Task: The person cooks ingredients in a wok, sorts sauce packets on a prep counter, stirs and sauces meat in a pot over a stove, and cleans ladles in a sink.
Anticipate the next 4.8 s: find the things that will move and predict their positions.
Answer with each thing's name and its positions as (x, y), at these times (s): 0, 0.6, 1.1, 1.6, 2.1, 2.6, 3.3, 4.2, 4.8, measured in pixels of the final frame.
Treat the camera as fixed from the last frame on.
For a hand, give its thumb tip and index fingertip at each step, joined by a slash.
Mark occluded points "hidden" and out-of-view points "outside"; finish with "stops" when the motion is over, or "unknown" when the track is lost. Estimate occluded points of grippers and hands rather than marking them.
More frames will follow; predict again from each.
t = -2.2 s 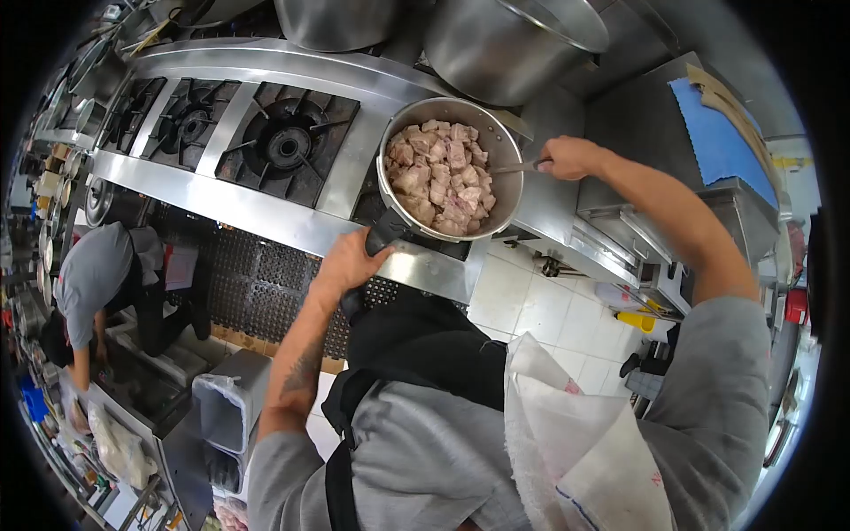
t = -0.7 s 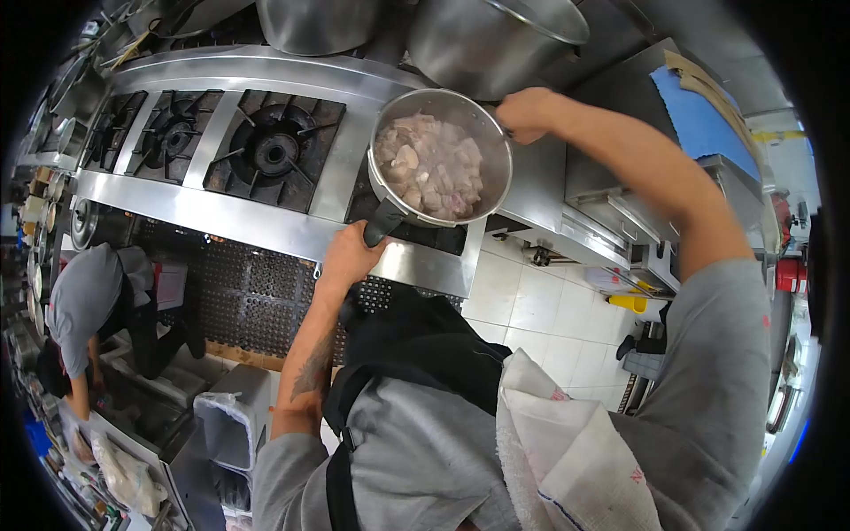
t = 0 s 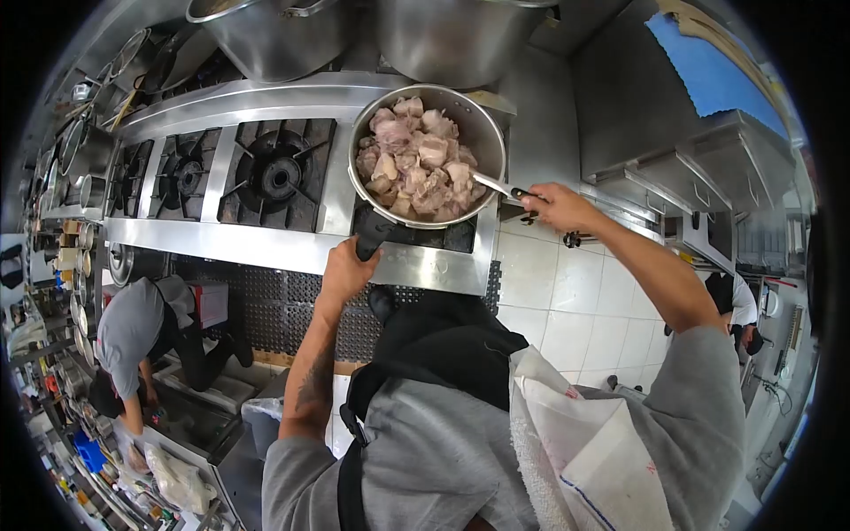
black-handled metal pot of meat chunks: (428, 157) (425, 166) (428, 166) (436, 169) (437, 166) (435, 167) (425, 166) (426, 162) (411, 173)
long steel spoon with black grip: (490, 183) (506, 169) (486, 195) (480, 157) (475, 172) (501, 195) (474, 137) (505, 140) (377, 204)
left hand: (380, 252)/(367, 246) (406, 266)/(392, 261) (418, 278)/(406, 273) (424, 281)/(412, 276) (374, 263)/(369, 248) (370, 264)/(366, 250) (350, 242)/(340, 237) stops
right hand: (521, 200)/(527, 209) (579, 179)/(574, 159) (506, 232)/(504, 216) (505, 166)/(505, 161) (493, 173)/(510, 177) (536, 207)/(550, 218) (494, 137)/(498, 134) (555, 143)/(570, 142) (404, 217)/(397, 195)

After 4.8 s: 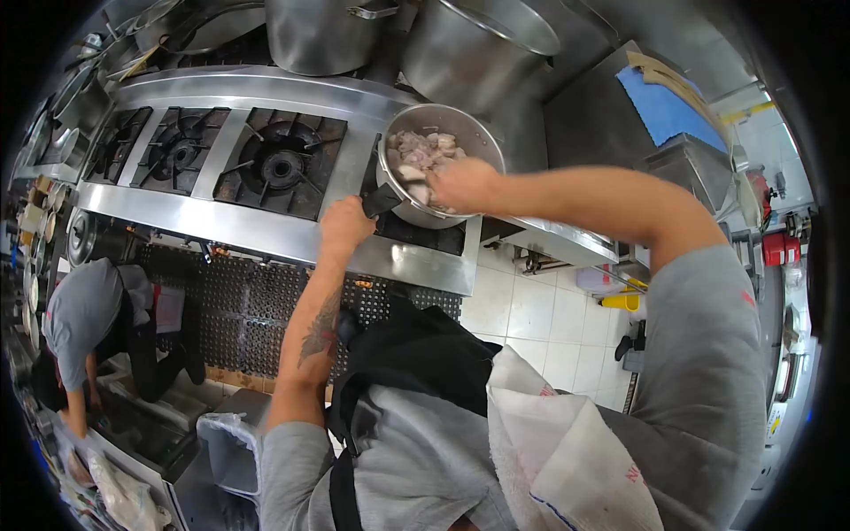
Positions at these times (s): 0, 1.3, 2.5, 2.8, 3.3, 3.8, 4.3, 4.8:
long steel spoon with black grip: (420, 177) (523, 171) (493, 132) (476, 106) (479, 168) (488, 217) (526, 143) (498, 158)
left hand: (375, 219)/(358, 212) (377, 231)/(375, 225) (337, 185)/(335, 176) (340, 187)/(335, 176) (356, 204)/(337, 199) (414, 270)/(409, 271) (462, 270)/(458, 273) (456, 270)/(447, 266)
right hand: (444, 188)/(436, 173) (555, 189)/(548, 182) (530, 130)/(537, 133) (512, 106)/(519, 102) (538, 185)/(518, 163) (529, 234)/(520, 223) (560, 162)/(559, 164) (523, 150)/(527, 143)

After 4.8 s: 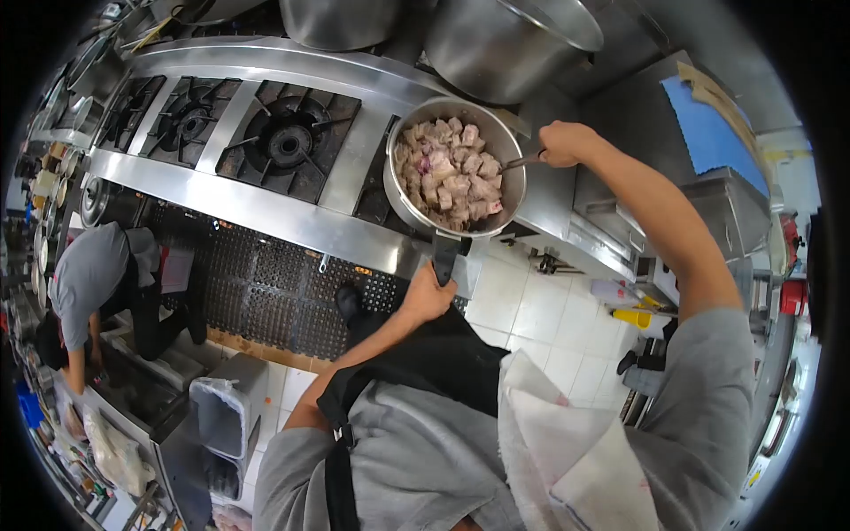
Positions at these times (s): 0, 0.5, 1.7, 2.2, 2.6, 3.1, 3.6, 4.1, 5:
long steel spoon with black grip: (517, 162) (510, 191) (512, 221) (546, 208) (524, 141) (496, 129) (504, 161) (550, 142) (563, 191)
left hand: (453, 280)/(444, 273) (434, 272)/(430, 268) (430, 269)/(425, 265) (429, 267)/(425, 263) (430, 266)/(427, 260) (434, 264)/(429, 252) (415, 259)/(414, 249) stops
right hand: (546, 157)/(553, 150) (528, 199)/(536, 196) (551, 239)/(545, 235) (589, 240)/(584, 237) (550, 172)/(544, 149) (516, 166)/(515, 142) (512, 168)/(517, 170) (601, 168)/(599, 159) (631, 220)/(611, 191)

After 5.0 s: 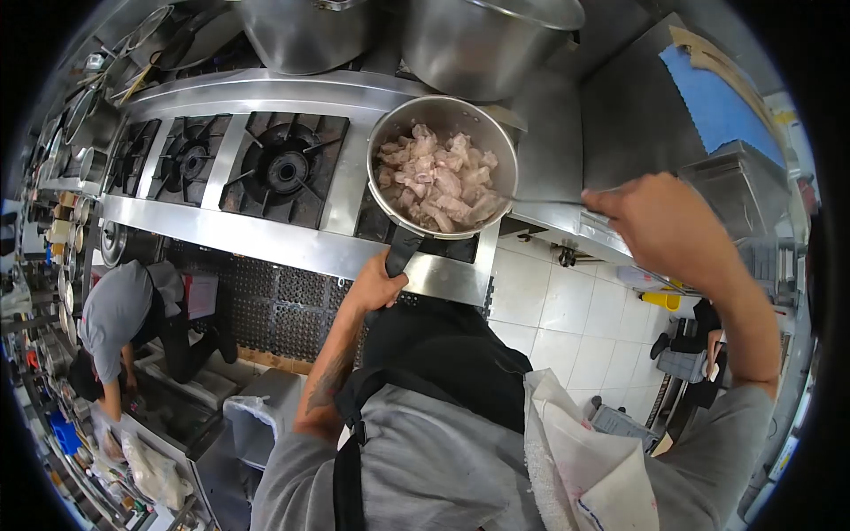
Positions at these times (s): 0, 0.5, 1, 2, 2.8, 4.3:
long steel spoon with black grip: (538, 200) (541, 181) (470, 119) (524, 232) (505, 235) (186, 253)
left hand: (405, 278)/(406, 265) (403, 271)/(398, 265) (404, 264)/(396, 259) (412, 269)/(396, 254) (413, 279)/(411, 285) (185, 342)/(190, 342)
right hand: (619, 224)/(595, 192) (608, 206)/(590, 193) (515, 135)/(509, 130) (577, 265)/(563, 240) (506, 300)/(510, 284) (206, 287)/(211, 288)

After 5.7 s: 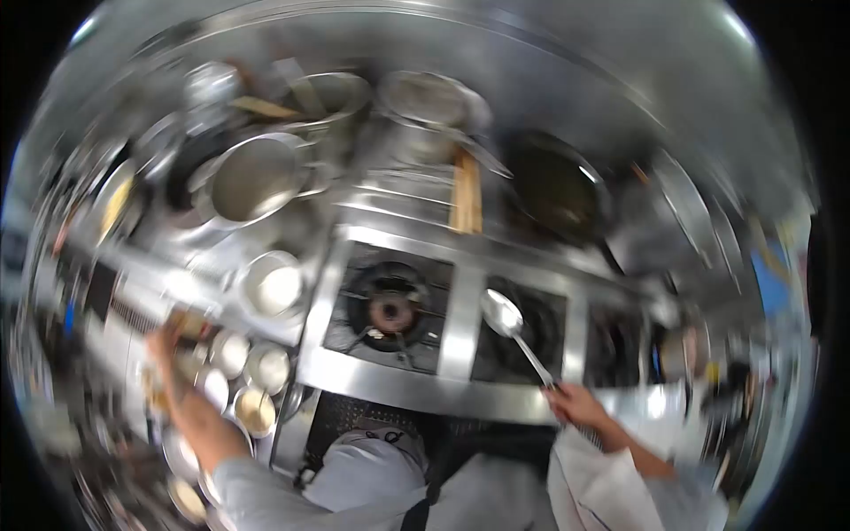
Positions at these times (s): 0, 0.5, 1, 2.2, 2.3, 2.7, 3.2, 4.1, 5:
long steel spoon with black grip: (525, 348) (517, 348) (501, 341) (754, 393) (766, 397) (742, 398) (731, 418) (729, 410) (722, 418)
squeeze bottle of dark sauce: hidden hidden (154, 329) (713, 438) (725, 434) (715, 372) (715, 366) (716, 381) (718, 377)
left hand: (179, 329)/(164, 332) (185, 331)/(177, 327) (142, 318)/(130, 322) (705, 454)/(715, 430) (711, 453)/(722, 430) (707, 384)/(716, 359) (712, 368)/(717, 358) (716, 382)/(719, 372) (719, 377)/(720, 368)
right hand: (546, 393)/(555, 404) (543, 397)/(538, 397) (526, 400)/(523, 389) (722, 430)/(721, 427) (737, 424)/(736, 420) (727, 418)/(732, 412) (719, 436)/(720, 432) (720, 432)/(718, 426) (714, 438)/(712, 433)

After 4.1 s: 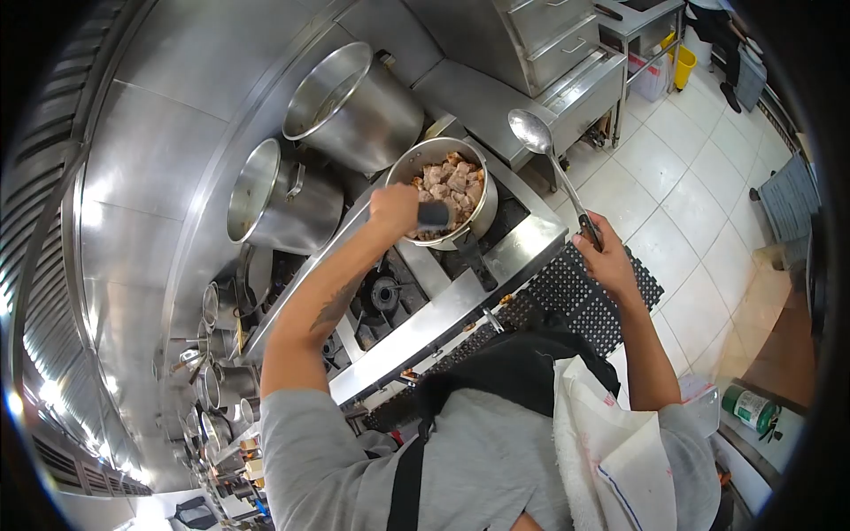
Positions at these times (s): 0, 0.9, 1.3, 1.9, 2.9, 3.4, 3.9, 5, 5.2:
long steel spoon with black grip: (562, 177) (575, 199) (552, 213) (432, 240) (279, 369) (250, 391) (253, 401) (526, 398) (439, 268)
squeeze bottle of dark sauce: (428, 215) (401, 224) (386, 219) (362, 278) (244, 462) (236, 460) (239, 457) hidden hidden
left hand: (407, 230)/(404, 210) (381, 236)/(381, 218) (375, 233)/(365, 215) (370, 287)/(371, 278) (245, 454)/(241, 460) (232, 453)/(231, 462) (230, 455)/(237, 460) (467, 417)/(482, 415) (444, 327)/(453, 326)
right hand: (574, 238)/(581, 220) (584, 255)/(592, 238) (569, 270)/(573, 249) (458, 286)/(458, 272) (302, 388)/(302, 385) (259, 412)/(262, 408) (260, 419)/(262, 415) (495, 459)/(496, 444) (466, 379)/(476, 362)

